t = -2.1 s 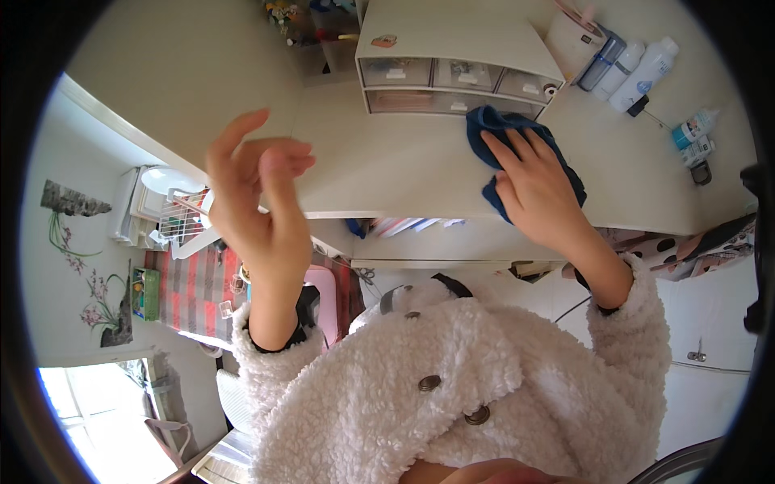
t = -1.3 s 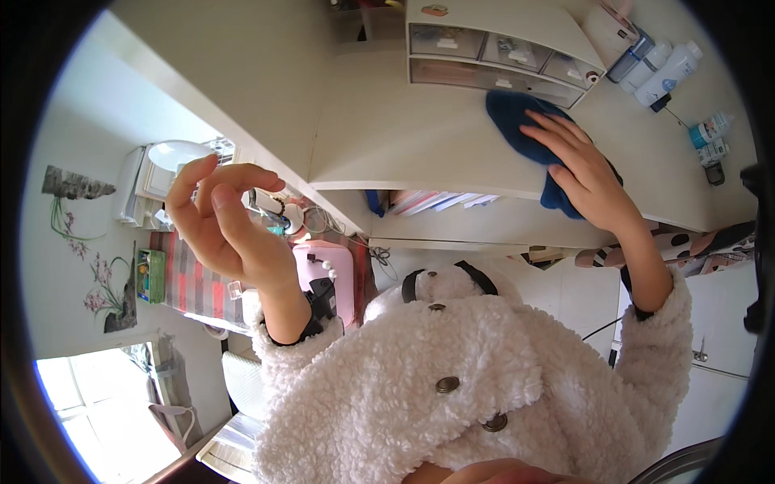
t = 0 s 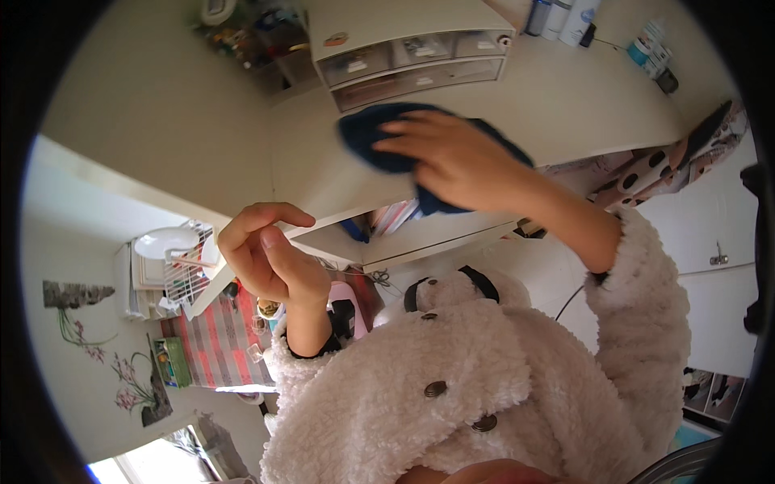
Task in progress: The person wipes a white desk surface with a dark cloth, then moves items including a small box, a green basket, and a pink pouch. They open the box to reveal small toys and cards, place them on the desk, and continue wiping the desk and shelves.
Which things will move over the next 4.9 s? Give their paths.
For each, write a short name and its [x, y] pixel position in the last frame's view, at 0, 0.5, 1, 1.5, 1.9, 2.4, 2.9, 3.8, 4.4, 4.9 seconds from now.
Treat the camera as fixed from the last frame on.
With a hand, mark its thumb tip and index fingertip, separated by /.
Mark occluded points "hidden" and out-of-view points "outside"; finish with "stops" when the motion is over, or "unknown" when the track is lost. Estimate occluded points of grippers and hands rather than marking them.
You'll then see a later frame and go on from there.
dark blue cleaning cloth: [418, 145] [448, 143] [598, 111] [513, 87] [550, 82] [606, 97] [588, 108] [649, 107] [669, 134] [667, 126]
left hand: [261, 227]/[261, 210] [367, 171]/[372, 160] [436, 155]/[448, 147] [504, 125]/[506, 117] [504, 125]/[503, 116] [495, 132]/[504, 127] [546, 142]/[542, 133] [595, 148]/[600, 141] [632, 130]/[629, 129] [619, 133]/[625, 132]
right hand: [430, 165]/[392, 147] [417, 185]/[401, 153] [600, 115]/[585, 89] [500, 91]/[475, 71] [531, 75]/[516, 54] [600, 80]/[593, 61] [589, 124]/[576, 99] [640, 93]/[637, 79] [671, 124]/[668, 114] [666, 114]/[663, 103]

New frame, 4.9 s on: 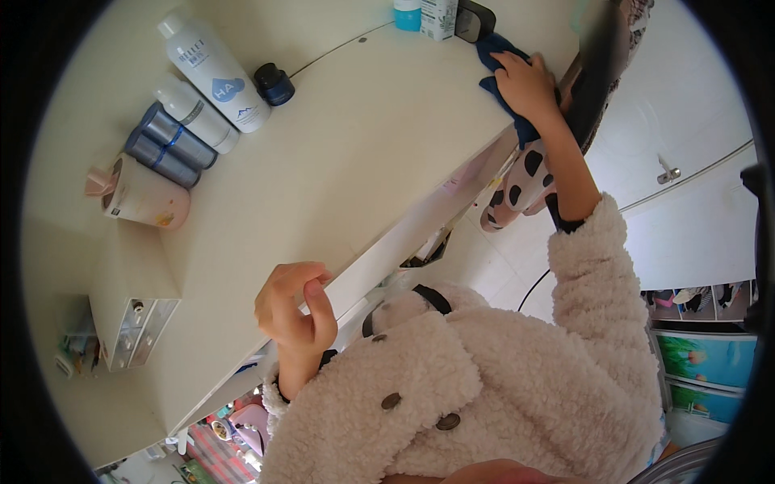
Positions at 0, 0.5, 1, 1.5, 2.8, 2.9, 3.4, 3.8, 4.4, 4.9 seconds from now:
dark blue cleaning cloth: [511, 85] [431, 76] [387, 77] [432, 139] [306, 224] [309, 221] [510, 97] [351, 186] [388, 84] [314, 173]
left hand: [307, 273]/[312, 267] [319, 278]/[325, 272] [333, 275]/[336, 267] [330, 275]/[336, 270] [323, 335]/[316, 325] [329, 336]/[322, 326] [310, 328]/[308, 319] [305, 324]/[305, 318] [263, 379]/[261, 374] [233, 416]/[228, 419]
right hand: [501, 70]/[495, 53] [403, 68]/[394, 47] [350, 80]/[334, 61] [436, 122]/[393, 118] [308, 269]/[272, 251] [312, 261]/[279, 244] [492, 68]/[492, 50] [359, 202]/[330, 180] [358, 74]/[338, 62] [286, 177]/[263, 158]

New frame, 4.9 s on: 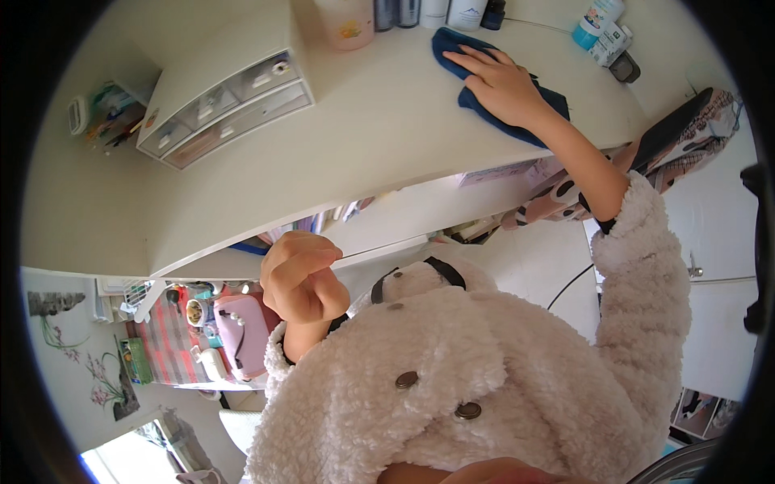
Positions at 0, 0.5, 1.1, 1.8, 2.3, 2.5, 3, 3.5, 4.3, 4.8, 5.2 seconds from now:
dark blue cleaning cloth: [490, 91] [302, 177] [332, 178] [200, 218] [173, 243] [210, 261] [385, 147] [624, 135] [538, 148] [401, 256] [394, 283]
left hand: [310, 256]/[316, 250] [194, 342]/[185, 342] [171, 346]/[170, 343] [184, 328]/[178, 329] [184, 323]/[188, 320] [197, 312]/[203, 311] [315, 271]/[313, 265] [446, 231]/[465, 228] [354, 302]/[365, 309] [261, 311]/[264, 304] [301, 267]/[309, 244]
right hand: [468, 79]/[449, 55] [275, 184]/[256, 153] [307, 143]/[297, 127] [175, 219]/[168, 195] [189, 288]/[171, 273] [216, 300]/[197, 293] [384, 187]/[385, 161] [631, 127]/[633, 122] [571, 127]/[575, 135] [413, 228]/[407, 213] [407, 251]/[386, 256]

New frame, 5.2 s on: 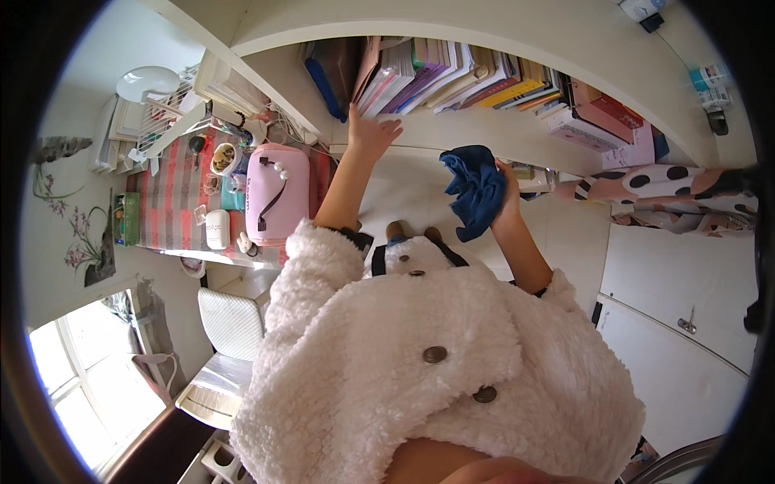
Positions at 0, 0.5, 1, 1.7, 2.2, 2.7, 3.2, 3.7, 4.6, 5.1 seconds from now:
dark blue cleaning cloth: [475, 188] [505, 199] [513, 196] [481, 137] [516, 144] [418, 144] [364, 147] [466, 153] [440, 139] [455, 142]
left hand: [365, 144]/[383, 124] [369, 81]/[402, 68] [424, 102]/[434, 103] [387, 182]/[395, 179] [390, 170]/[395, 170] [343, 194]/[351, 188] [322, 197]/[329, 191] [349, 180]/[358, 175] [327, 164]/[339, 161] [258, 111]/[278, 109]
right hand: [500, 161]/[476, 158] [530, 174]/[509, 167] [541, 172]/[523, 165] [464, 140]/[471, 120] [507, 144]/[514, 126] [405, 154]/[403, 132] [356, 160]/[340, 148] [461, 175]/[452, 158] [433, 146]/[431, 128] [451, 158]/[448, 134]

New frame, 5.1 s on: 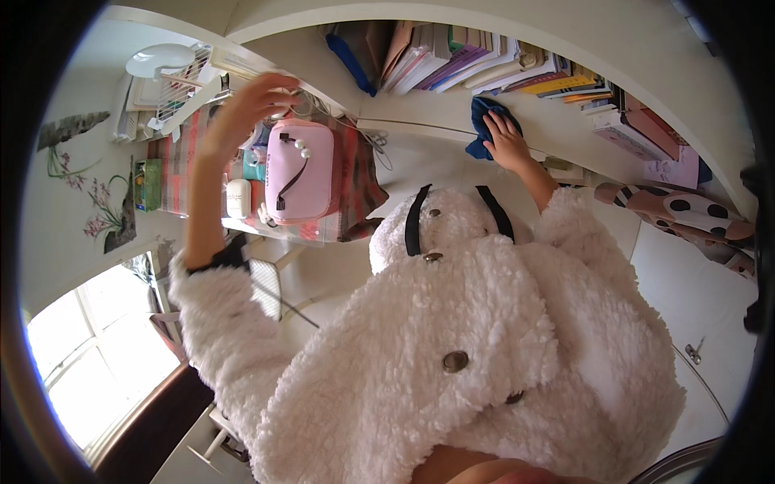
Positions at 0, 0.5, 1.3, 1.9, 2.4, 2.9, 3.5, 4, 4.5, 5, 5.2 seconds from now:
dark blue cleaning cloth: [492, 126] [409, 123] [485, 128] [446, 120] [529, 140] [539, 135] [532, 130] [510, 132] [486, 123] [504, 132] [523, 140]
left hand: [274, 91]/[298, 87] [378, 134]/[379, 128] [375, 120]/[376, 110] [380, 117]/[383, 111] [439, 145]/[444, 140] [526, 252]/[532, 233] [524, 211]/[525, 226] [523, 226]/[518, 240] [399, 123]/[406, 123] [391, 117]/[396, 111] [386, 123]/[390, 116]
right hand: [486, 141]/[485, 116] [410, 140]/[390, 123] [468, 133]/[470, 110] [437, 119]/[444, 99] [544, 126]/[548, 122] [563, 126]/[558, 127] [553, 126]/[548, 117] [523, 117]/[526, 110] [458, 122]/[466, 101] [484, 145]/[485, 122] [496, 150]/[500, 127]

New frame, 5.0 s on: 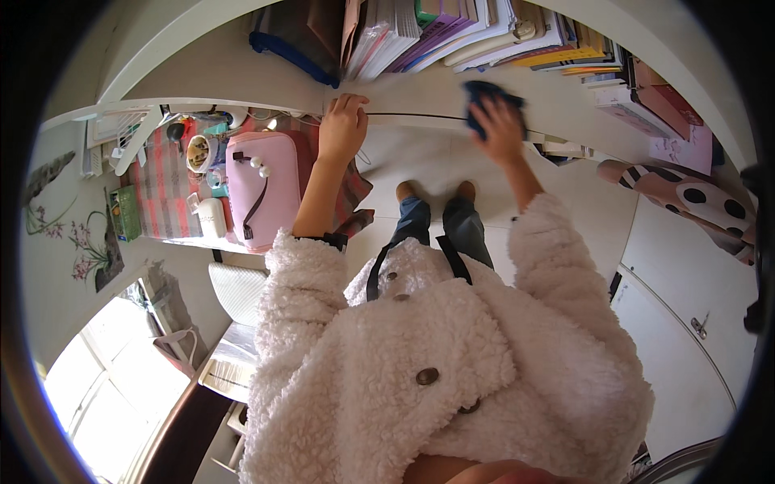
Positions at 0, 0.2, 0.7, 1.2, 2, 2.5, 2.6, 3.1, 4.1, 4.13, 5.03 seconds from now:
dark blue cleaning cloth: [494, 111] [516, 118] [357, 109] [551, 118] [615, 148] [599, 136] [599, 137] [627, 171] [619, 140] [617, 142] [637, 82]
left hand: [360, 110]/[364, 101] [354, 116]/[358, 108] [336, 134]/[337, 122] [419, 110]/[425, 100] [531, 127]/[535, 123] [542, 142]/[547, 137] [551, 139]/[555, 136] [564, 138]/[567, 136] [568, 132]/[572, 130] [567, 133]/[571, 131] [612, 93]/[600, 63]
right hand: [471, 128]/[470, 101] [486, 131]/[488, 106] [351, 137]/[332, 122] [531, 109]/[537, 90] [608, 143]/[616, 131] [589, 130]/[602, 123] [591, 136]/[599, 126] [619, 169]/[628, 161] [614, 133]/[625, 130] [612, 132]/[625, 129] [629, 102]/[635, 86]

